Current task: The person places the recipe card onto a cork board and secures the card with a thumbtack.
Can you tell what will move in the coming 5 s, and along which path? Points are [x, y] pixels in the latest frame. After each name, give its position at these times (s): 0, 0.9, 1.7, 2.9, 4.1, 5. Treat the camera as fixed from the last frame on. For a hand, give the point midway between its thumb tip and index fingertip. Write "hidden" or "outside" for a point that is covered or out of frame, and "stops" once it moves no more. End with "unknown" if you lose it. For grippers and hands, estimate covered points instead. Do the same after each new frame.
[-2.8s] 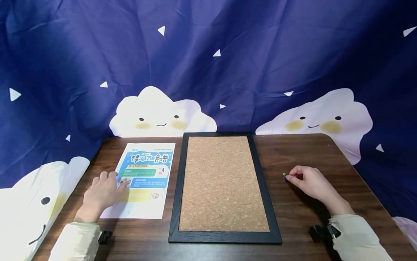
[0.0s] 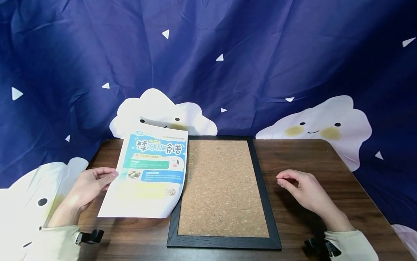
colorful printed recipe sheet: [150, 170] [189, 174] [214, 175] [220, 180] stops
blue thumbtack: [278, 182] [265, 177] [255, 173] [235, 160] [219, 148] [218, 147]
left hand: [123, 173] [165, 177] [187, 178] [196, 182] stops
right hand: [282, 180] [269, 176] [259, 172] [239, 160] [223, 145] [223, 147]

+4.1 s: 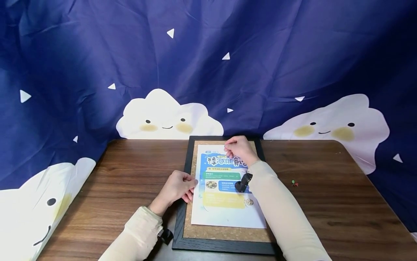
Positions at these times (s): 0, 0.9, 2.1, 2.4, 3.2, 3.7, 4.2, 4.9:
red thumbtack: [297, 184] [297, 184] [297, 184] [297, 184] [297, 184] [297, 184] [292, 181] [247, 173]
right hand: [230, 146] [229, 147] [242, 155] [262, 162] [305, 183] [303, 185] [297, 179] [252, 171]

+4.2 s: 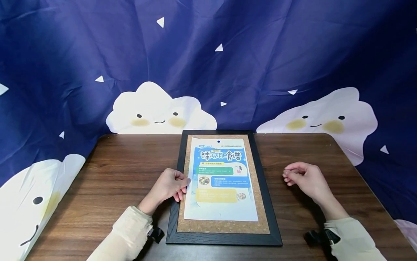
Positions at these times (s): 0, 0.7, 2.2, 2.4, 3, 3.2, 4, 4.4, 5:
red thumbtack: [284, 174] [240, 167] [197, 170] [193, 170] stops
right hand: [289, 171] [245, 165] [202, 168] [198, 168] [195, 169] [194, 169] [195, 170] [196, 167] [217, 168]

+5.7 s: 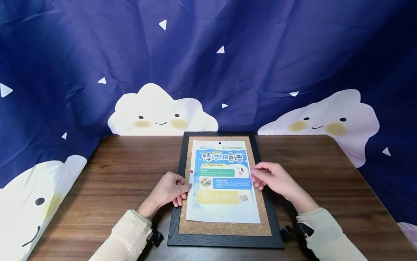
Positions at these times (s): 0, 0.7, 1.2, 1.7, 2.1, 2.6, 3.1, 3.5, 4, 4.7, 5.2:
green thumbtack: [286, 176] [286, 176] [286, 176] [287, 176] [286, 177] [287, 176] [284, 175] [273, 174] [259, 175] [251, 174] [249, 175]
right hand: [255, 172] [287, 174] [296, 173] [292, 175] [291, 176] [292, 175] [288, 171] [279, 171] [265, 172] [255, 174] [253, 174]

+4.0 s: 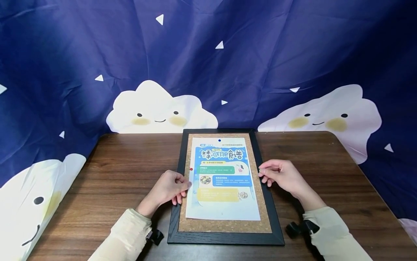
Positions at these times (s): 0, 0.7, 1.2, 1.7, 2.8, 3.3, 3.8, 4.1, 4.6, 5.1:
green thumbtack: [259, 172] [251, 172] stops
right hand: [265, 169] [255, 171] [253, 172] [253, 172] [253, 172] [254, 172] [253, 172] [254, 174] [254, 174] [261, 168]

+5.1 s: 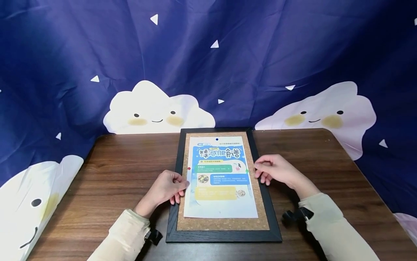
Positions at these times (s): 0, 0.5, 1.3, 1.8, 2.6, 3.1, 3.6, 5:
dark thumbtack: hidden hidden [284, 173] [282, 176] [277, 179] [261, 186] [244, 195] [219, 212]
right hand: [259, 166] [286, 168] [289, 174] [287, 176] [282, 177] [267, 185] [249, 196] [223, 213]

